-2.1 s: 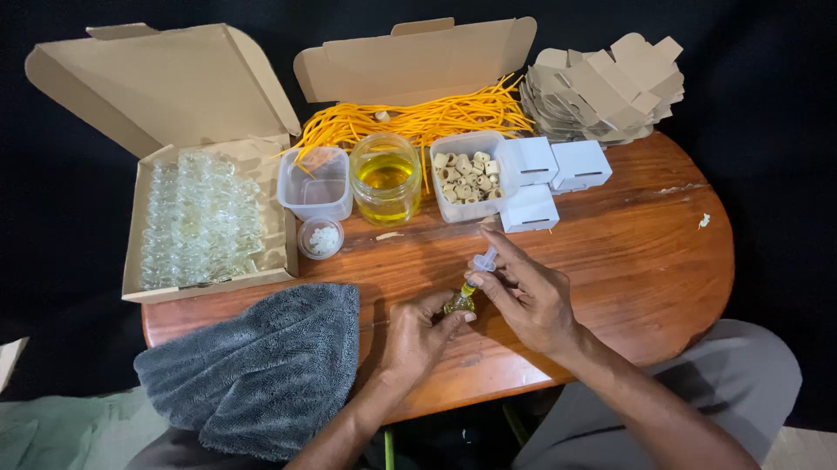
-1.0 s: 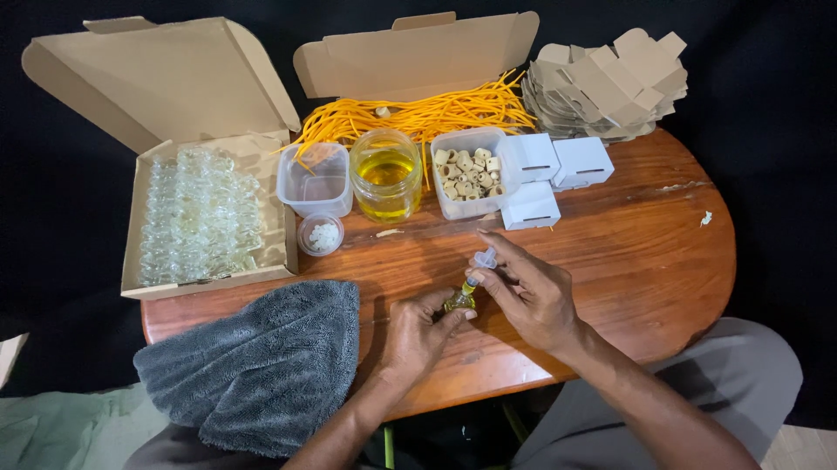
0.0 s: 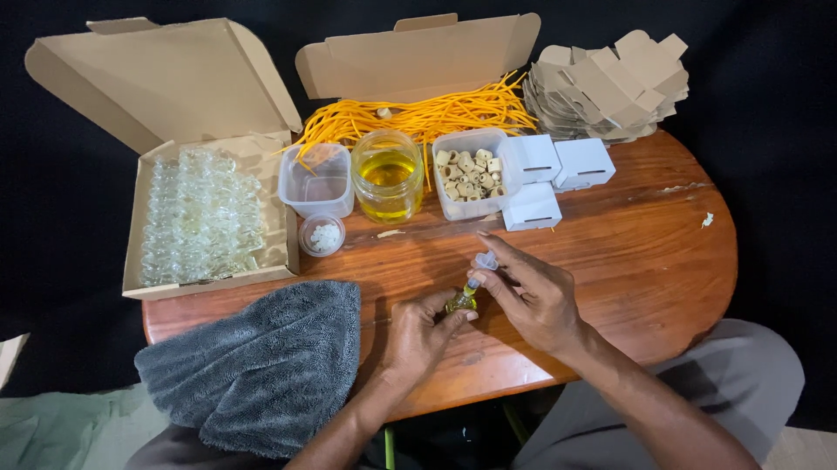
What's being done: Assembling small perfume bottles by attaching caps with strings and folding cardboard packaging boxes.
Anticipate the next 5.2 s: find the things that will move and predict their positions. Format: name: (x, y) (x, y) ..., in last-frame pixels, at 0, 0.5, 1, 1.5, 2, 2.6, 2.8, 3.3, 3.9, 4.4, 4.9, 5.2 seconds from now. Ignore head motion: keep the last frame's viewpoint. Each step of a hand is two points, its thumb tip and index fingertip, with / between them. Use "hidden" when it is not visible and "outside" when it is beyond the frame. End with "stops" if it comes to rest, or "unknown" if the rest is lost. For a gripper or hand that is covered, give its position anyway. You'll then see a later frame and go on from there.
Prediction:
small glass perfume bottle: (463, 300) (463, 301) (463, 301) (463, 301) (462, 300) (452, 291) (451, 290) (447, 287) (444, 292) (442, 296) (455, 292) (458, 294)
plastic syringe: (483, 266) (482, 266) (481, 267) (481, 273) (481, 272) (467, 258) (372, 214) (344, 197) (320, 183) stops
left hand: (470, 311)/(464, 294) (473, 310)/(462, 292) (472, 310)/(462, 294) (473, 311)/(465, 295) (470, 311)/(468, 298) (452, 300)/(458, 281) (442, 302)/(442, 288) (444, 302)/(451, 273) (433, 312)/(443, 301) (434, 305)/(442, 294) (464, 301)/(460, 289) (468, 302)/(458, 302)
right hand: (478, 270)/(480, 234) (478, 270)/(484, 228) (482, 269)/(486, 231) (479, 271)/(476, 251) (483, 273)/(485, 251) (476, 262)/(472, 244) (377, 221)/(362, 201) (314, 165)/(303, 177) (339, 226)/(335, 235) (335, 219)/(300, 220) (445, 273)/(437, 265) (457, 281)/(448, 260)

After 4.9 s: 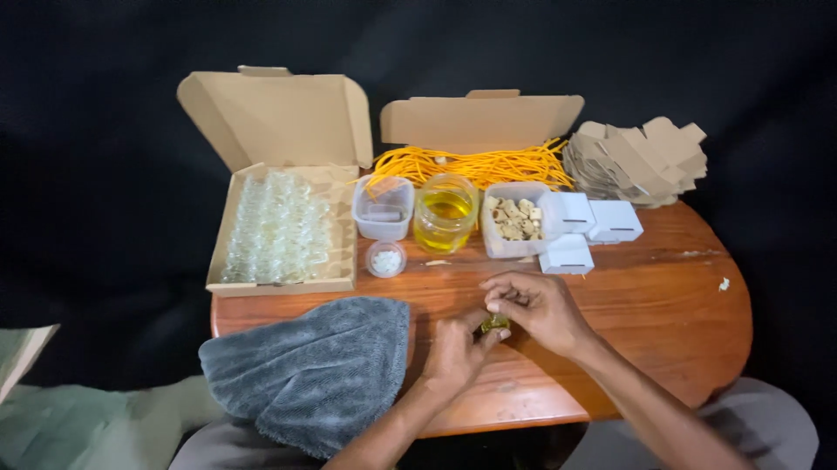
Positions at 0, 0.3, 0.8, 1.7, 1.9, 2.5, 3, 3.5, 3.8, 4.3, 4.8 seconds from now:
small glass perfume bottle: (496, 322) (500, 323) (502, 323) (501, 322) (496, 321) (513, 324) (528, 327) (391, 338) (392, 345) (474, 320) (478, 306)
left hand: (504, 331)/(500, 320) (507, 333)/(496, 332) (507, 334)/(497, 333) (504, 334)/(492, 335) (509, 333)/(493, 338) (505, 331)/(490, 340) (455, 339)/(435, 304) (341, 357)/(325, 321) (345, 354)/(333, 324) (463, 333)/(439, 303) (474, 320)/(482, 298)
right hand: (493, 302)/(485, 294) (502, 311)/(494, 291) (512, 313)/(501, 292) (511, 331)/(500, 311) (504, 343)/(494, 311) (498, 340)/(494, 321) (505, 337)/(505, 304) (377, 360)/(379, 315) (375, 368)/(368, 320) (472, 331)/(459, 289) (524, 360)/(529, 311)

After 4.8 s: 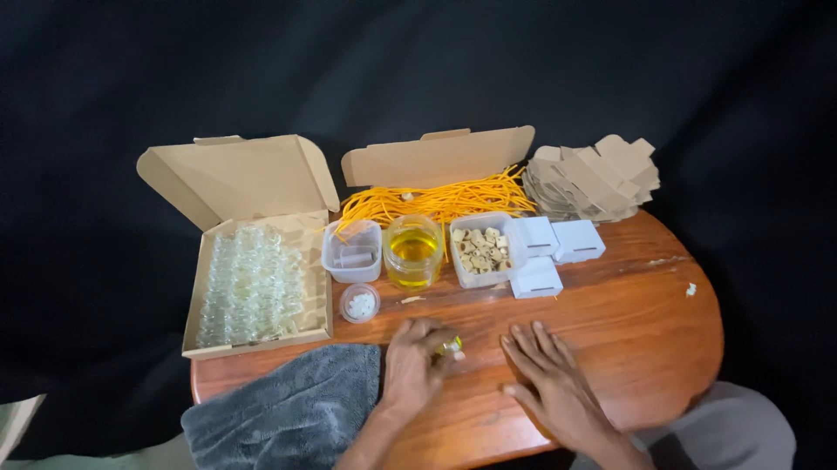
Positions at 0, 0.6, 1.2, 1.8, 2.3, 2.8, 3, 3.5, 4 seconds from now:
small white plastic stopper: (452, 346) (446, 345) (441, 339) (440, 337) stops
wooden bottle cap: hidden hidden hidden (479, 241) (480, 240) (457, 301) (455, 313) (492, 240) (446, 324)
left hand: (452, 354)/(457, 332) (449, 350)/(454, 329) (456, 351)/(447, 324) (455, 347)/(450, 331) (465, 349)/(439, 315) (446, 341)/(430, 308) (450, 345)/(435, 310) (448, 339)/(448, 329) (441, 340)/(440, 320)
right hand: (505, 389)/(504, 340) (490, 343)/(499, 351) (484, 246)/(476, 235) (483, 241)/(479, 233) (484, 241)/(473, 234) (462, 304)/(450, 295) (458, 317)/(452, 305) (495, 245)/(489, 229) (444, 332)/(444, 327)

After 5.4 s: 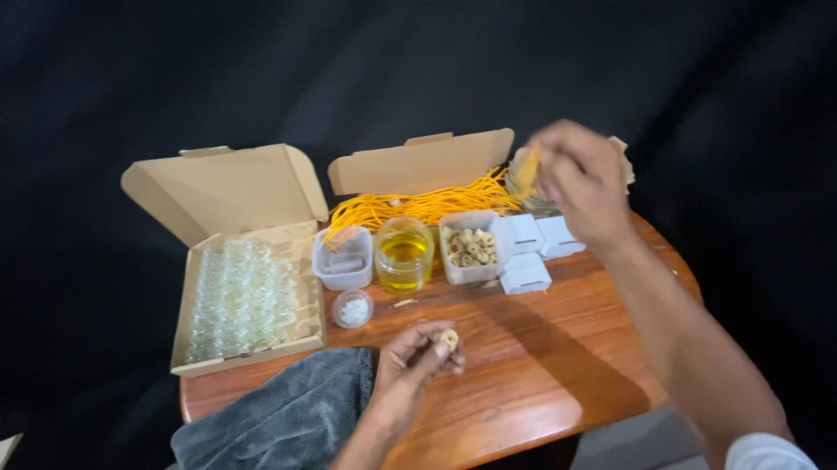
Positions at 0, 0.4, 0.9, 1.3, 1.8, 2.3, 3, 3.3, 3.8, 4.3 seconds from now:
wooden bottle cap: (449, 339) (462, 373) (474, 376) (471, 366) (467, 366) (467, 367) (466, 365) (465, 367) (469, 375) (472, 372)
orange string: (526, 176) (505, 286) (505, 291) (678, 305) (622, 356) stops
left hand: (446, 348)/(452, 328) (461, 381)/(463, 366) (475, 382)/(476, 367) (473, 377)/(469, 362) (472, 379)/(462, 362) (475, 382)/(463, 367) (473, 377)/(462, 356) (473, 382)/(463, 359) (475, 384)/(471, 370) (475, 383)/(473, 357)
right hand: (541, 148)/(532, 160) (505, 332)/(504, 333) (499, 332)/(504, 337) (810, 338)/(813, 313) (494, 356)/(489, 358) (492, 367)/(494, 367) (491, 371)/(491, 369) (489, 374)/(488, 371) (494, 373)/(497, 374) (494, 363)/(494, 367)

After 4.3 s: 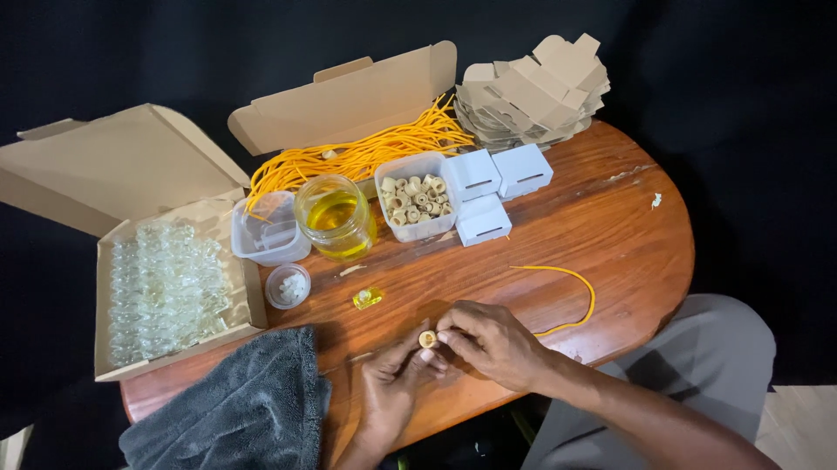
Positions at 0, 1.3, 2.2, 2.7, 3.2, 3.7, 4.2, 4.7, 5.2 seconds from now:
wooden bottle cap: (428, 339) (431, 353) (429, 355) (431, 353) (436, 348) (435, 348) (435, 346) (442, 327) (440, 339)
orange string: (588, 315) (580, 320) (578, 320) (577, 319) (573, 322) (571, 324) (571, 325) (458, 332) (426, 342)
left hand: (432, 352)/(429, 323) (434, 356)/(437, 337) (430, 356)/(437, 342) (431, 356)/(437, 341) (430, 357)/(425, 350) (427, 356)/(431, 346) (419, 361)/(424, 351) (336, 335)/(338, 333) (285, 330)/(284, 334)
right hand: (442, 335)/(445, 338) (448, 353)/(444, 347) (448, 354)/(449, 354) (447, 356)/(447, 352) (443, 353)/(434, 346) (438, 356)/(432, 345) (441, 353)/(430, 339) (451, 336)/(444, 329) (448, 338)/(432, 335)

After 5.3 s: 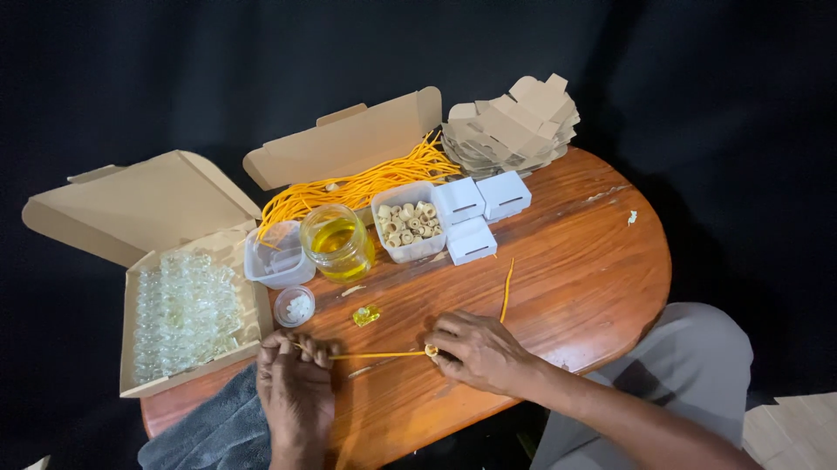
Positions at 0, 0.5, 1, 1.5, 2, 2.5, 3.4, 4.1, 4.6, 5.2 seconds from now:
wooden bottle cap: (432, 350) (389, 360) hidden hidden hidden hidden (333, 326) stops
orange string: (418, 354) (418, 348) (428, 412) (417, 375) (431, 347) (443, 323) (358, 351) stops
left hand: (290, 342)/(288, 345) (335, 345)/(331, 335) (409, 364)/(413, 360) (414, 366)/(420, 361) (416, 375)/(420, 367) (382, 372)/(375, 399) (427, 373)/(421, 341) (425, 363)/(428, 363) stops
right hand: (436, 353)/(426, 343) (503, 294)/(503, 296) (426, 386)/(419, 382) (426, 370)/(410, 348) (470, 320)/(448, 328) (516, 269)/(503, 271) (423, 374)/(433, 370) (423, 205)/(382, 210) (391, 207)/(386, 213) (396, 215)/(384, 217)

